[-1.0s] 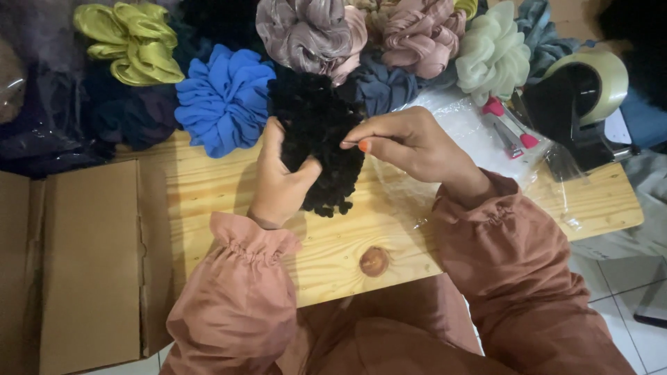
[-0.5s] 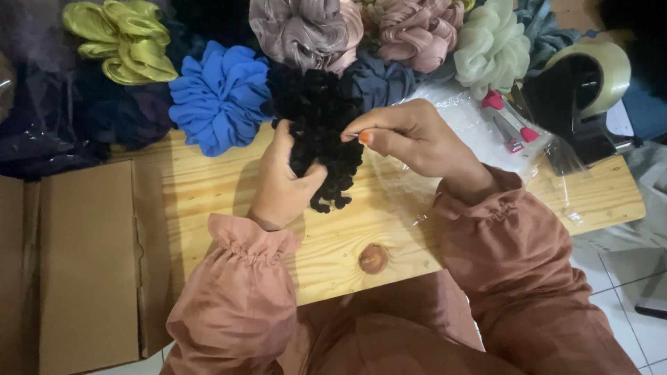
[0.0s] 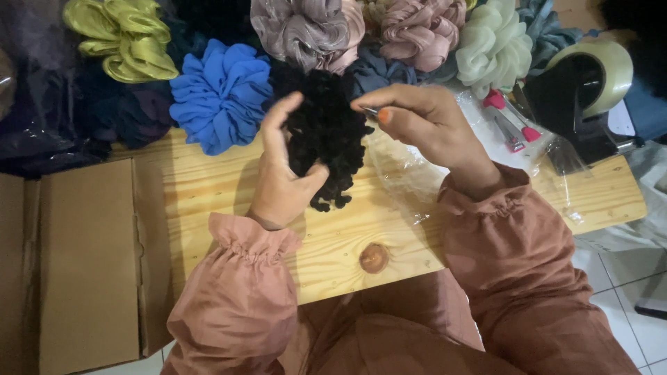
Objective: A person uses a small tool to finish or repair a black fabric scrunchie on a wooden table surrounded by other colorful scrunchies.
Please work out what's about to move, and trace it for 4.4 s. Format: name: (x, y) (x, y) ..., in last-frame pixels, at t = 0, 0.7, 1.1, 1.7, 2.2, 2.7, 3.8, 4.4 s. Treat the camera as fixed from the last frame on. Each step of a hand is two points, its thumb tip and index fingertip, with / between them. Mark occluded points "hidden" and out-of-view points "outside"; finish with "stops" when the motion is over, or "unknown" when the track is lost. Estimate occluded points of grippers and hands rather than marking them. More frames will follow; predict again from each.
small black thread snips: (375, 114) (366, 121) (362, 121) (363, 114) (359, 122) (374, 109) (385, 121) (369, 119)
left hand: (318, 163)/(295, 98) (327, 167)/(325, 151) (332, 152)/(313, 158) (329, 150)/(309, 154) (326, 151)/(288, 116) (334, 157)/(321, 125) (320, 152)/(327, 139) (329, 146)/(310, 151)
right hand: (383, 114)/(359, 110) (374, 117)/(353, 119) (367, 119)/(347, 122) (369, 119)/(360, 122) (363, 119)/(346, 122) (383, 110)/(354, 97) (388, 118)/(359, 112) (378, 120)/(353, 109)

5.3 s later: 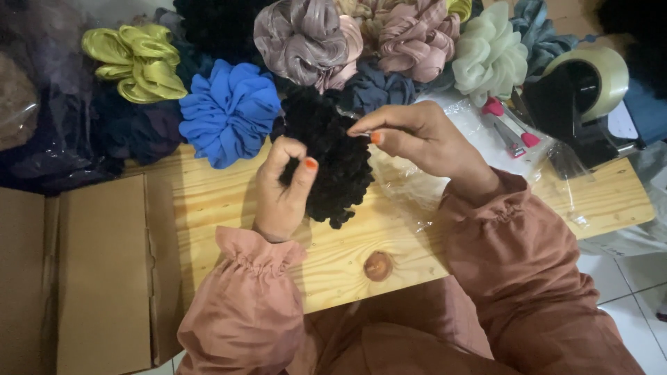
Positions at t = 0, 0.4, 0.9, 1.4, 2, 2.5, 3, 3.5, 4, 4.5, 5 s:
black ruffled scrunchie: (328, 154) (333, 157) (310, 134) (319, 141) (294, 144) (288, 141) (326, 160) (336, 185) (342, 190) (371, 187) (373, 204)
small black thread snips: (368, 134) (363, 141) (372, 118) (366, 128) (369, 103) (423, 148) (439, 159) (456, 171) stops
left hand: (312, 156)/(306, 162) (327, 163)/(307, 177) (296, 155)/(276, 116) (304, 165)/(292, 152) (251, 137)/(267, 134) (250, 127)/(256, 133) (297, 172)/(290, 170) (326, 247)/(301, 181) (358, 225)/(308, 175) (354, 245)/(337, 205) (345, 264)/(336, 233)
right hand: (374, 134)/(353, 134) (368, 138)/(349, 136) (379, 120)/(359, 122) (376, 127)/(356, 129) (370, 108)/(351, 99) (410, 157)/(404, 140) (400, 210)/(394, 133) (372, 210)/(360, 162) (386, 221)/(367, 188) (422, 199)/(392, 163) outside

